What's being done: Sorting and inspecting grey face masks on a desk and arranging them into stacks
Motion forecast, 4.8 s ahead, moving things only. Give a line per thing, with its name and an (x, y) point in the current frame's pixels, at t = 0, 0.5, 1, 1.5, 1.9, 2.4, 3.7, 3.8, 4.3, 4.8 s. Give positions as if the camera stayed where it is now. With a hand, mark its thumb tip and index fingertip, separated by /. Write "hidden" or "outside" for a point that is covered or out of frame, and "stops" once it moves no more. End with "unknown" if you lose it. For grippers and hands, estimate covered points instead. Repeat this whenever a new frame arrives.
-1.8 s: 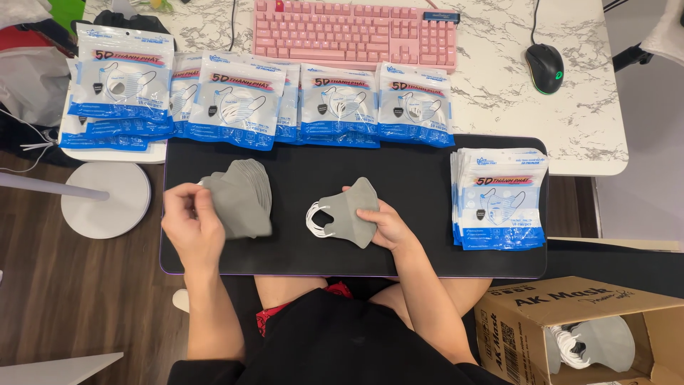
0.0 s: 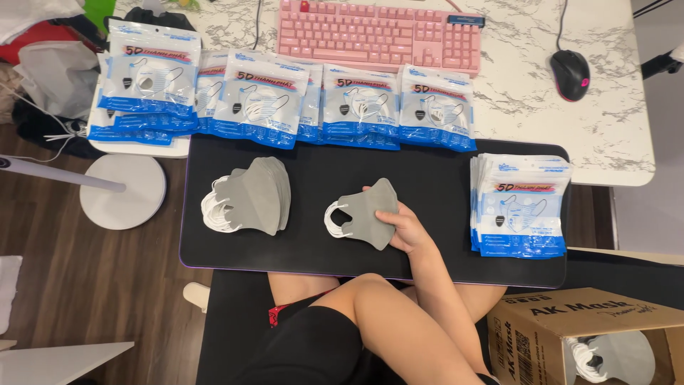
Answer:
grey face mask: hidden hidden hidden (256, 199) (255, 197) (284, 218) (371, 213) hidden hidden hidden

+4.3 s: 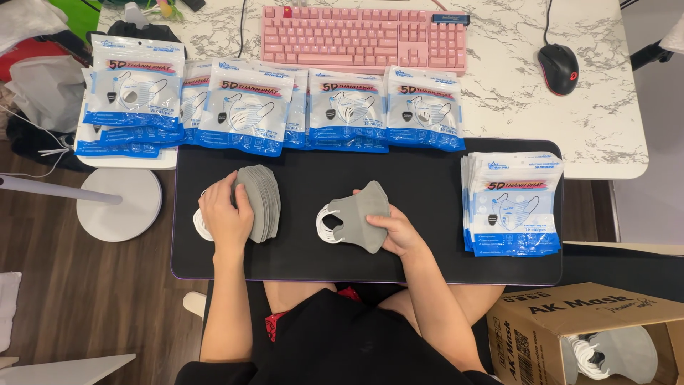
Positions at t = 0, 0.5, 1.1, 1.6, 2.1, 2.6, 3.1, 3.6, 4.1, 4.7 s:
small stack of grey face masks: (358, 218) (357, 219) (359, 219) (371, 210) (367, 218) (360, 218) (357, 218) (358, 218) (358, 219) (368, 214)
grey face mask: (246, 206) (244, 207) (242, 207) (357, 233) (369, 219) hidden hidden hidden hidden hidden
grey face mask: hidden hidden hidden (243, 208) (243, 208) (243, 208) (243, 208) (248, 206) (247, 212) (343, 236)
left hand: (238, 185)/(236, 176) (237, 185)/(230, 179) (224, 185)/(219, 183) (347, 209)/(351, 197) (361, 197)/(362, 190) (327, 191)/(327, 179) (238, 184)/(233, 172) (242, 183)/(228, 178) (234, 194)/(227, 200) (328, 219)/(335, 216)
right hand: (365, 220)/(356, 195) (364, 219)/(355, 194) (366, 220)/(356, 195) (369, 218)/(360, 199) (379, 205)/(365, 196) (365, 221)/(358, 196) stops

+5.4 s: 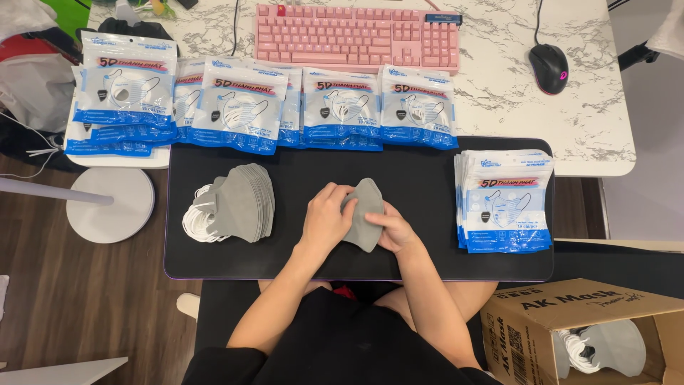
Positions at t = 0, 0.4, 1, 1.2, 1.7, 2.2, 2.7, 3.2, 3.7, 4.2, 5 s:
grey face mask: (232, 206) (232, 206) (232, 206) (232, 206) (232, 206) (237, 204) (237, 205) (237, 214) (360, 216) (365, 214) hidden
left hand: (352, 199)/(351, 191) (349, 201)/(346, 190) (231, 185)/(227, 176) (231, 184)/(227, 175) (231, 184)/(219, 172) (230, 184)/(225, 182) (226, 185)/(217, 184) (214, 193)/(213, 199) (350, 203)/(349, 192) (354, 202)/(350, 190) (472, 197)/(454, 197)

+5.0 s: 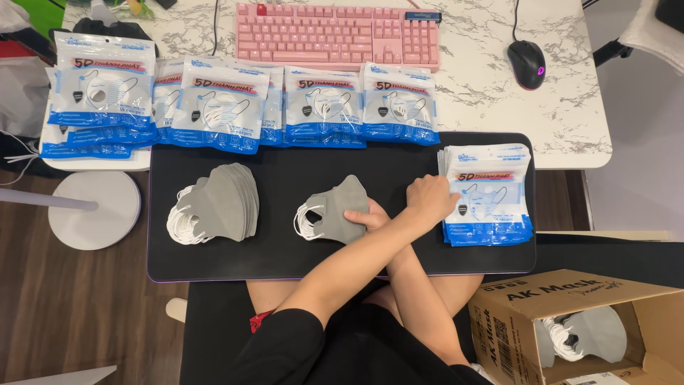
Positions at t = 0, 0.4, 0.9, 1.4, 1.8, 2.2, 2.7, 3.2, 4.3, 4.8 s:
small stack of grey face masks: (339, 211) (330, 229) (356, 214) (350, 230) (356, 235) (351, 231) (348, 236) (360, 241) (365, 253) hidden
blue and white mask pouch: (488, 198) (407, 210) (302, 221) (296, 220) (289, 229) (304, 210) (310, 216) (310, 211) (336, 221) (335, 216)
left hand: (456, 196)/(439, 197) (384, 186)/(388, 172) (361, 236)/(340, 215) (323, 241)/(332, 229) (322, 236)/(324, 237) (328, 236)/(328, 240) (343, 242)/(336, 220) (341, 240)/(353, 218) (353, 257)/(364, 232) (347, 250)/(356, 225)
right hand: (349, 214)/(347, 201) (343, 215)/(343, 204) (338, 225)/(341, 219) (346, 232)/(347, 227) (359, 237)/(357, 233) (346, 241)/(351, 226) (348, 238)/(351, 228) (348, 241)/(357, 231) (344, 248)/(351, 239) (352, 254)/(349, 236)

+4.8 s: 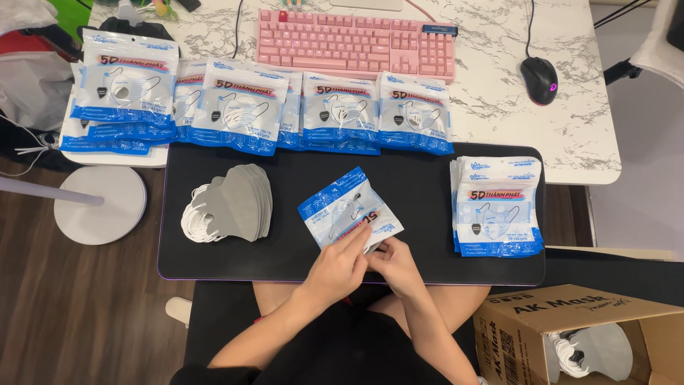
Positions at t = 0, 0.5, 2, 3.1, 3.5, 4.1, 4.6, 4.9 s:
blue and white mask pouch: (349, 217) (358, 227) (361, 246) (355, 253) (355, 255) (351, 257) (349, 262) (350, 269)
left hand: (361, 252)/(371, 227) (370, 271)/(384, 249) (321, 232)/(325, 231) (326, 242)/(328, 247) (328, 244)/(332, 250) (335, 248)/(339, 254) (339, 251)/(345, 258) (346, 257)/(348, 264)
right hand: (364, 257)/(361, 239) (377, 249)/(367, 243) (405, 237)/(408, 241) (385, 247)/(386, 249) (376, 249)/(382, 247) (363, 252)/(368, 253) (350, 254)/(353, 255) (354, 254)/(354, 264)

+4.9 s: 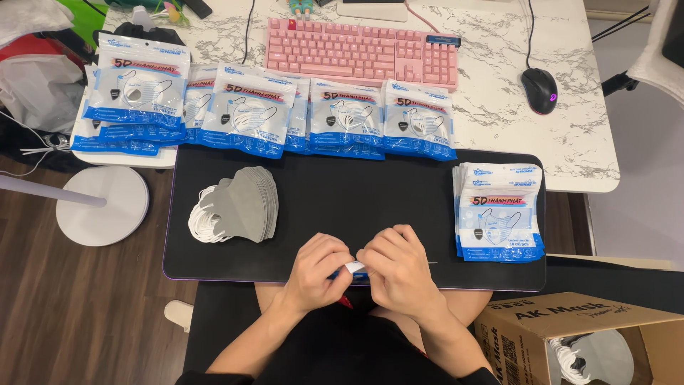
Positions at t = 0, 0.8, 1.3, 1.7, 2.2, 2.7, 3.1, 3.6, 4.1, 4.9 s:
blue and white mask pouch: (356, 269) (215, 141) (197, 109) stops
grey face mask: (237, 207) (237, 207) (237, 207) (246, 210) (258, 212) (365, 231) (363, 227) (360, 224) (358, 223) (354, 224)
left hand: (351, 258)/(353, 266) (188, 154)/(188, 156) (186, 159)/(190, 138) (257, 211)/(230, 175) (252, 202)/(249, 197) (370, 212)/(370, 200) (367, 207)/(366, 195) (282, 188)/(277, 176) (237, 188)/(236, 179) (233, 189)/(226, 182)
right hand: (360, 255)/(360, 265) (414, 236)/(423, 213) (411, 237)/(413, 223) (372, 227)/(358, 214) (373, 210)/(343, 206) (384, 206)/(358, 203) (381, 204)/(354, 200) (377, 204)/(345, 199) (373, 212)/(343, 200) (362, 221)/(341, 199)

